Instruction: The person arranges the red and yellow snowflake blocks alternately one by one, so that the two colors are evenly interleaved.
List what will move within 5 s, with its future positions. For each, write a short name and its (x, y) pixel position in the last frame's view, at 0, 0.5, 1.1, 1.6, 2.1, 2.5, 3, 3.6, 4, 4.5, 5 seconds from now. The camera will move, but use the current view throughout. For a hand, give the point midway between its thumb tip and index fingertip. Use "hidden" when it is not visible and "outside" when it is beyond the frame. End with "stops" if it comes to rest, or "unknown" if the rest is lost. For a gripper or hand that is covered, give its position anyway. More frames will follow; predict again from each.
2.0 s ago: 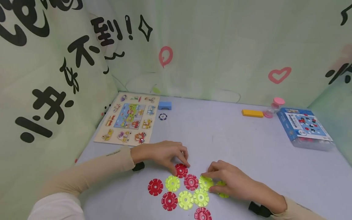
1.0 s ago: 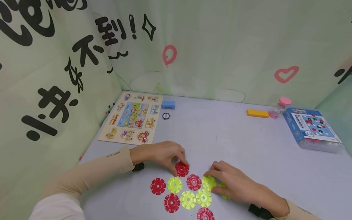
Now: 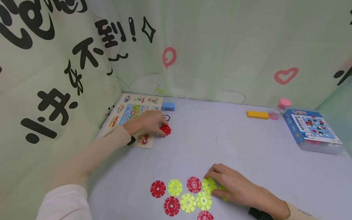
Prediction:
yellow snowflake block: (210, 185) (209, 183) (206, 161) (177, 130) stops
red snowflake block: (194, 185) (194, 185) (194, 185) (194, 185) (194, 185) (194, 185) (194, 184) (195, 184) (195, 185) (196, 185) (195, 149)
left hand: (172, 131) (171, 131) (171, 131) (171, 130) (171, 130) (171, 130) (182, 130) stops
right hand: (212, 185) (210, 183) (208, 162) (181, 130) (179, 130) (182, 135) (195, 185) (195, 185) (195, 186) (197, 185) (197, 150)

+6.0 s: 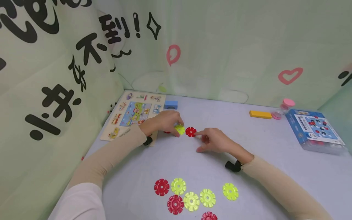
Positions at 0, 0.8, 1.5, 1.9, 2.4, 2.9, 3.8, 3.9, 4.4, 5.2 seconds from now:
yellow snowflake block: (230, 191) (231, 191) (230, 194) (217, 147) (202, 134) stops
left hand: (187, 131) (198, 134) (198, 134) (198, 134) (198, 134) (200, 134) (207, 135) stops
right hand: (200, 143) (230, 190) (226, 194) (218, 148) (205, 135) (205, 145) (170, 186) (168, 187) (166, 187) (170, 188)

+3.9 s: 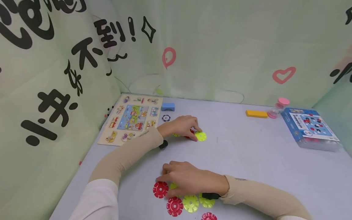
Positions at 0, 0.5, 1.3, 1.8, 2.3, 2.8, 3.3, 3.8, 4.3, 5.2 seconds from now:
red snowflake block: (161, 189) (161, 190) (165, 189) (206, 151) (213, 138) stops
yellow snowflake block: (207, 201) (207, 201) (207, 201) (207, 201) (207, 201) (207, 201) (207, 201) (207, 198) (209, 201) (224, 140)
left hand: (204, 136) (204, 136) (204, 136) (204, 136) (204, 136) (204, 136) (215, 138) stops
right hand: (166, 189) (164, 189) (168, 190) (208, 151) (216, 139) (215, 139) (208, 187) (207, 200) (208, 202) (226, 140)

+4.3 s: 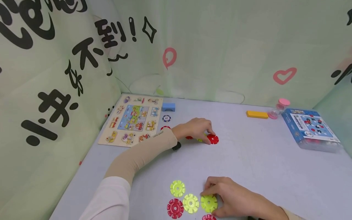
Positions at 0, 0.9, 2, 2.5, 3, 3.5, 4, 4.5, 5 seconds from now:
yellow snowflake block: (209, 202) (225, 140) (226, 143) stops
red snowflake block: (175, 208) (175, 208) (175, 208) (175, 209) (176, 210) (176, 213) (182, 209) (243, 151) (238, 143)
left hand: (217, 139) (217, 139) (230, 141) stops
right hand: (208, 203) (227, 140) (198, 185) (176, 215) (178, 211) (177, 215) (184, 209) (241, 151) (240, 143)

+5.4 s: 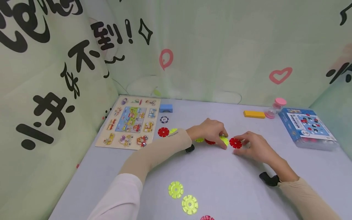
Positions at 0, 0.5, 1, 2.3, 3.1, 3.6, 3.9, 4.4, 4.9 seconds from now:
yellow snowflake block: (175, 189) (175, 189) (176, 190) (201, 181) (249, 145) stops
left hand: (231, 142) (241, 143) (241, 144) (241, 144) (240, 144) (240, 144) (242, 145) (250, 145) (250, 146)
right hand: (236, 145) (194, 188) (178, 191) (202, 184) (249, 145) (244, 149) (216, 185) (207, 218) outside

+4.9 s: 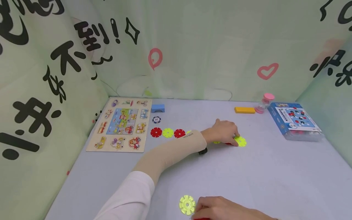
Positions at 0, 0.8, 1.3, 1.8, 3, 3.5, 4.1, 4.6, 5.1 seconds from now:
red snowflake block: (202, 219) (247, 161) (252, 142) stops
yellow snowflake block: (187, 205) (187, 205) (187, 205) (187, 205) (189, 209) (191, 212) (240, 185) (273, 145) (266, 144)
left hand: (242, 141) (242, 141) (242, 141) (242, 141) (258, 144) stops
right hand: outside (245, 161) (253, 143) (254, 142) (191, 209) (192, 214) (238, 184) (271, 144) (266, 145)

